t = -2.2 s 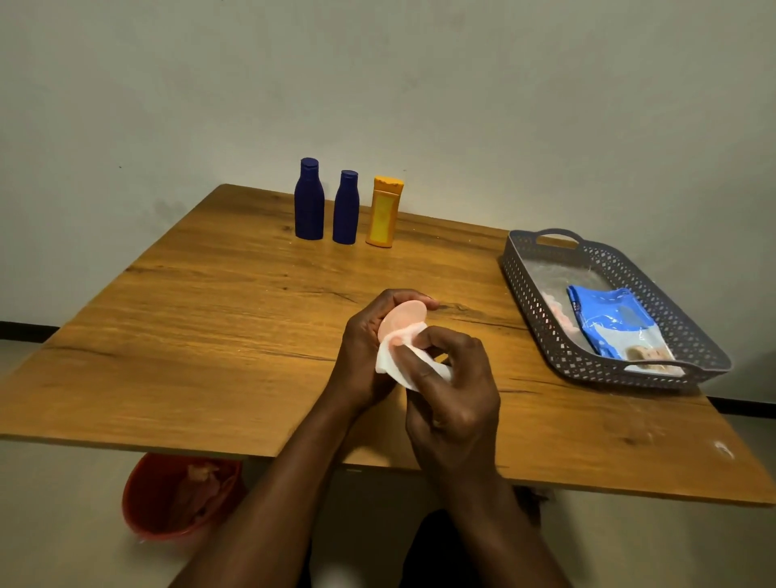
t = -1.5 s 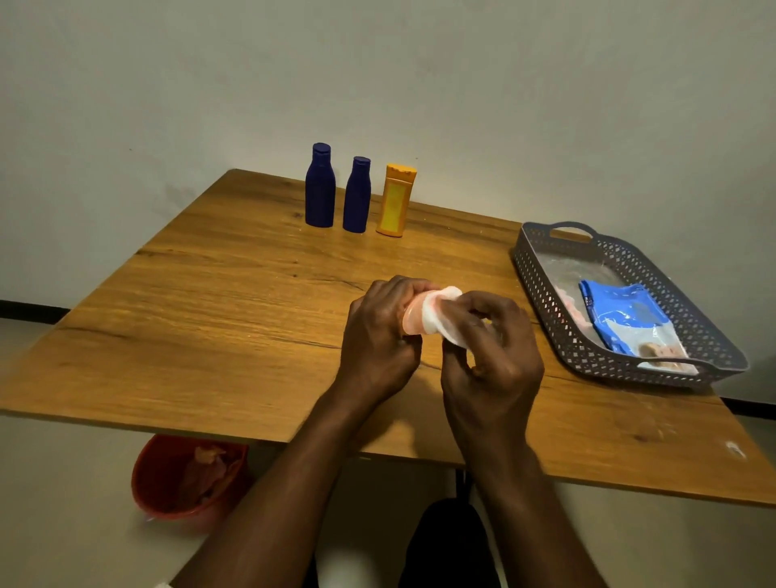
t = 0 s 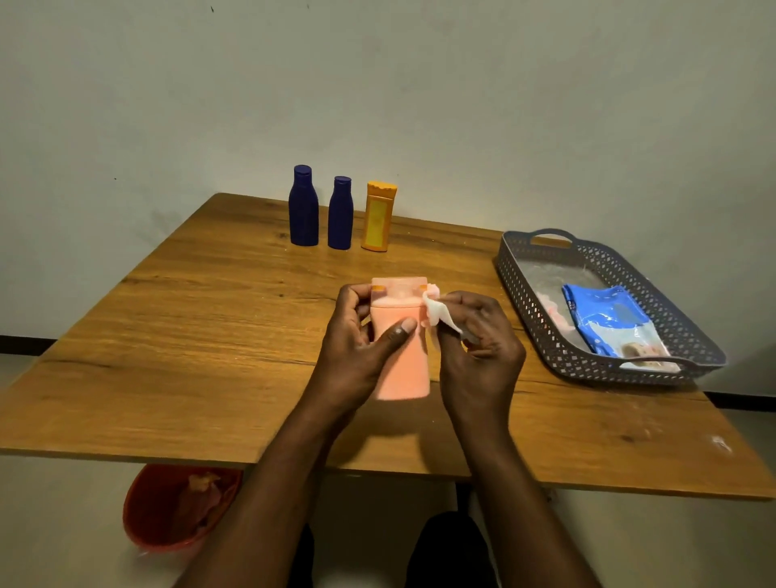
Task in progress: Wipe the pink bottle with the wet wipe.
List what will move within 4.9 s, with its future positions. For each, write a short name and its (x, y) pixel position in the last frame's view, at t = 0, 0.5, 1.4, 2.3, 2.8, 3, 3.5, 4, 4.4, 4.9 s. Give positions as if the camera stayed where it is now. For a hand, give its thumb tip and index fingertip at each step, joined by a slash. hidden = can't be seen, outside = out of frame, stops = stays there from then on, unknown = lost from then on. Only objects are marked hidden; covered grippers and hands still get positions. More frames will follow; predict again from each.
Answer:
pink bottle: (400, 341) (397, 343) (388, 341) (381, 330) (380, 335) (378, 338) (381, 341) (381, 340) (381, 341) (356, 327)
white wet wipe: (440, 313) (427, 306) (404, 300) (419, 297) (407, 296) (405, 304) (401, 323) (404, 320) (406, 309) (382, 334)
left hand: (414, 321)/(384, 285) (390, 316)/(377, 286) (398, 309)/(404, 283) (357, 292)/(382, 287) (363, 305)/(376, 289) (376, 308)/(374, 287) (395, 331)/(370, 285) (395, 322)/(371, 279) (384, 314)/(396, 299) (339, 290)/(361, 288)
right hand: (436, 315)/(438, 295) (427, 314)/(426, 292) (407, 308)/(407, 282) (411, 311)/(419, 288) (410, 308)/(412, 278) (406, 314)/(410, 279) (397, 328)/(387, 307) (400, 327)/(401, 300) (404, 320)/(408, 287) (391, 350)/(384, 322)

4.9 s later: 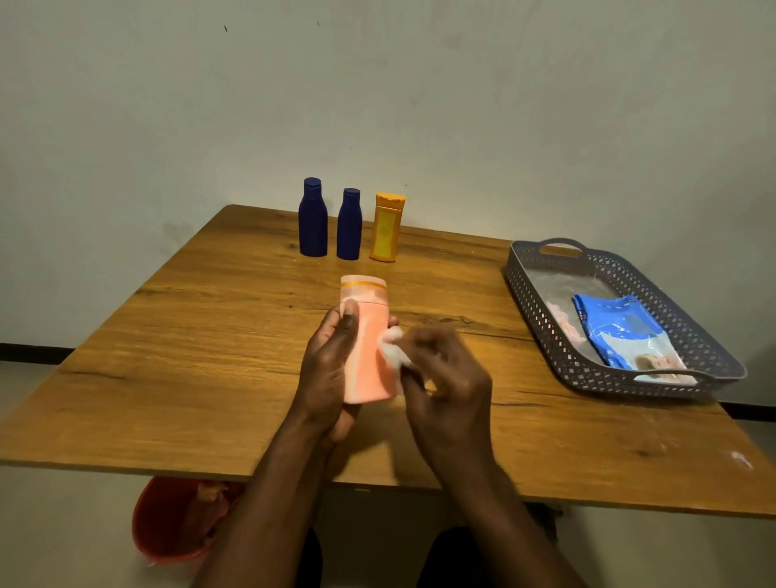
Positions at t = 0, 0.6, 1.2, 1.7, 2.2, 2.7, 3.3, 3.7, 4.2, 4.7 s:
pink bottle: (366, 341) (356, 330) (340, 309) (371, 324) (366, 321) (346, 313) (375, 310) (384, 294) (426, 226) (419, 237)
white wet wipe: (393, 349) (406, 365) (384, 377) (405, 317) (439, 330) (430, 357) (430, 374) stops
left hand: (350, 304)/(371, 301) (325, 302)/(345, 307) (326, 291)/(313, 285) (395, 341)/(389, 298) (383, 341)/(367, 298) (360, 317)/(342, 280) (381, 305)/(373, 274) (388, 280)/(385, 249) (369, 296)/(371, 274) (368, 300)/(370, 280)
right hand: (401, 364)/(394, 336) (409, 364)/(404, 333) (383, 378)/(378, 353) (425, 342)/(398, 301) (439, 323)/(443, 304) (446, 350)/(429, 331) (391, 325)/(398, 286) (385, 305)/(391, 266) (430, 230)/(438, 208) (425, 240)/(434, 220)

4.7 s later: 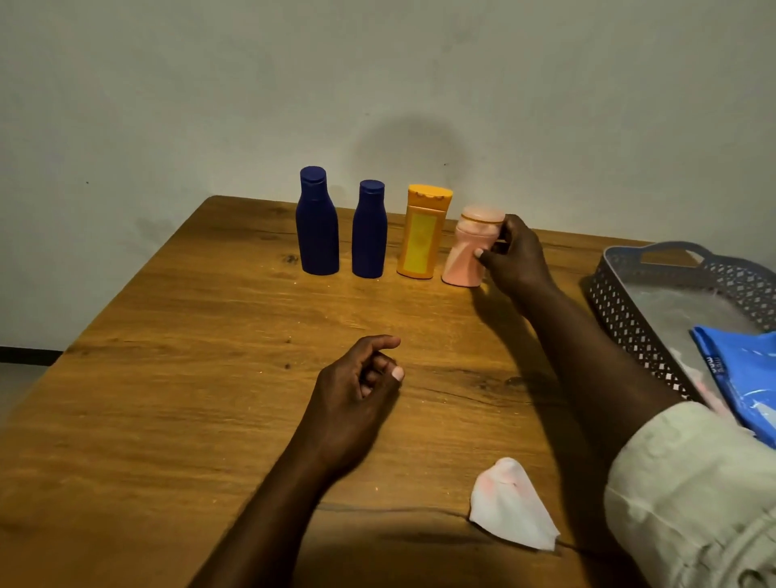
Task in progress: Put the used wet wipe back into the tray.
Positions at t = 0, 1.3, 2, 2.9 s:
white wet wipe: (510, 506) (510, 506) (524, 488) (753, 413)
left hand: (401, 369)/(403, 337) (397, 386)/(405, 358) (398, 394)/(407, 368) (397, 393)/(408, 376)
right hand: (478, 250)/(490, 220) (500, 398)/(491, 383) (524, 505)/(513, 458) (749, 406)/(766, 413)

